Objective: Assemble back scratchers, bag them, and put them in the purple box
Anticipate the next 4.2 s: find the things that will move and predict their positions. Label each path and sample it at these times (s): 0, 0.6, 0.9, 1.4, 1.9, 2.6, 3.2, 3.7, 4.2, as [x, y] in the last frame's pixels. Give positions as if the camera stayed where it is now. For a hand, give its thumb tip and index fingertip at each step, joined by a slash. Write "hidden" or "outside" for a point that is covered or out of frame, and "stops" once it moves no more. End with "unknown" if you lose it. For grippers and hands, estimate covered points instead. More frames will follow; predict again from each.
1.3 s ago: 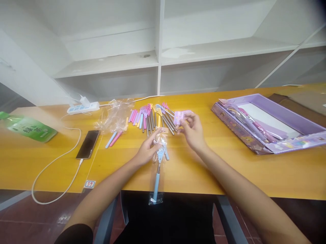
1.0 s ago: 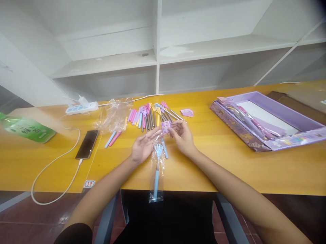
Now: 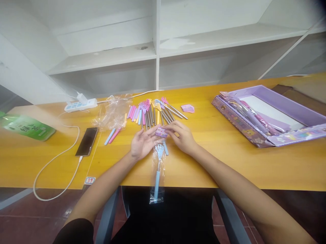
blue back scratcher in clear bag: [158, 171] [158, 169] [157, 169] [157, 169] [161, 168] [155, 167] [158, 165] [161, 165] [167, 169]
left hand: [145, 127]/[162, 126] [143, 127]/[160, 123] [143, 127]/[160, 122] [145, 128]/[163, 124] [165, 140]/[166, 136] [161, 137]/[163, 138] [160, 136]/[162, 134] [161, 136]/[162, 133] [159, 134]/[160, 137]
right hand: [168, 131]/[161, 128] [169, 131]/[162, 129] [167, 134]/[161, 131] [167, 131]/[165, 125] [168, 128]/[170, 128] [166, 137]/[164, 140] [164, 141]/[161, 138] [165, 132]/[170, 139] [163, 135]/[167, 142]

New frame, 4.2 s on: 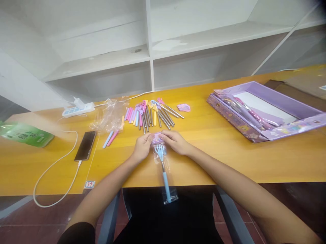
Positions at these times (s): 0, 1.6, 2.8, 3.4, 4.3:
blue back scratcher in clear bag: [164, 169] hidden [246, 110] stops
light blue handle grip: [163, 148] [163, 148] [161, 144] [162, 144] [153, 132]
blue claw with telescopic metal shaft: hidden [156, 110] [164, 108] [195, 113] [181, 126]
left hand: [156, 135]/[157, 138] [147, 132]/[149, 132] [162, 149]/[165, 151] [155, 148]/[160, 142] [148, 133]/[151, 131]

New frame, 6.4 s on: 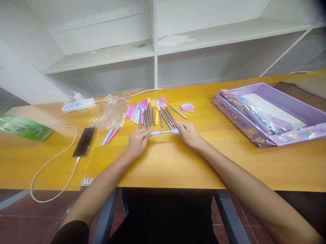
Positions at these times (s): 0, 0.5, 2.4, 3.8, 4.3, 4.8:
light blue handle grip: [153, 134] [154, 132] [112, 130] [100, 130] [96, 134] [148, 129]
blue claw with telescopic metal shaft: [171, 131] [168, 131] [181, 120] [180, 129] [182, 131] [174, 128]
right hand: [175, 122]/[179, 132] [169, 127]/[174, 133] [241, 119]/[235, 116] [265, 137]/[252, 135] [257, 133]/[252, 133] [188, 132]/[183, 131]

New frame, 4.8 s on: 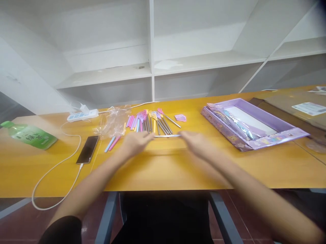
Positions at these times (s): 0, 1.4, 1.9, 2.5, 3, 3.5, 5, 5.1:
light blue handle grip: [148, 137] [101, 137] [101, 137] [150, 153] [155, 152] [157, 152] [165, 149] [165, 148]
blue claw with telescopic metal shaft: [170, 136] [175, 137] [175, 138] [165, 154] [166, 151] [173, 141] [185, 138] [185, 138]
left hand: [144, 137]/[146, 135] [108, 136]/[107, 139] [107, 136]/[107, 138] [151, 154]/[150, 151] [158, 154]/[156, 153] [162, 153]/[160, 156] [121, 127]/[116, 122] [118, 125]/[115, 120]
right hand: [183, 140]/[178, 139] [241, 141]/[234, 138] [242, 141]/[234, 138] [179, 151]/[178, 155] [171, 152]/[172, 154] [169, 145]/[168, 148] [176, 138]/[172, 143] [177, 138]/[172, 143]

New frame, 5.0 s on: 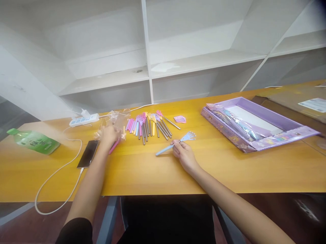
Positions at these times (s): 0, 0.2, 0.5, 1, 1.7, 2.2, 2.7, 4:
light blue handle grip: [164, 150] [163, 150] [164, 150] [164, 149] [143, 151] [129, 148] [166, 155] [189, 156]
blue claw with telescopic metal shaft: [183, 140] [183, 139] [184, 139] [184, 139] [140, 128] [130, 129] [166, 131] [169, 171]
clear plastic bag: [113, 122] [113, 122] [112, 120] [110, 102] [99, 96] [101, 100] [140, 111] [148, 136]
left hand: [120, 129]/[115, 125] [117, 128]/[115, 123] [116, 127]/[116, 125] [110, 117]/[109, 119] [109, 117]/[109, 118] [107, 117]/[107, 118] [143, 125]/[144, 128] [157, 150]/[162, 140]
right hand: [174, 140]/[171, 145] [174, 140]/[171, 145] [175, 139]/[171, 144] [175, 139]/[172, 144] [138, 129]/[132, 133] [126, 126]/[123, 131] [152, 141]/[155, 140] [174, 156]/[165, 153]

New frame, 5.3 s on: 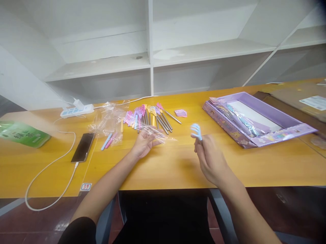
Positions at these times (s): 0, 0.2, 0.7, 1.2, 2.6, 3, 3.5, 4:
light blue handle grip: [204, 146] [203, 149] [200, 154] [196, 155] [179, 142] [168, 145] [159, 141] [159, 140]
blue claw with telescopic metal shaft: [197, 134] [185, 137] [180, 145] [176, 144] [154, 134] [147, 132] [142, 130] [143, 127]
left hand: [155, 134]/[154, 128] [157, 137]/[155, 129] [158, 138]/[154, 130] [162, 143]/[159, 134] [161, 139]/[156, 132] [166, 146]/[161, 135] [173, 152]/[167, 143] [174, 153]/[170, 142]
right hand: [197, 147]/[191, 142] [195, 148]/[186, 142] [191, 153]/[182, 151] [186, 152]/[183, 157] [188, 147]/[186, 146] [176, 153]/[178, 153] [170, 150]/[167, 148] [170, 151]/[169, 142]

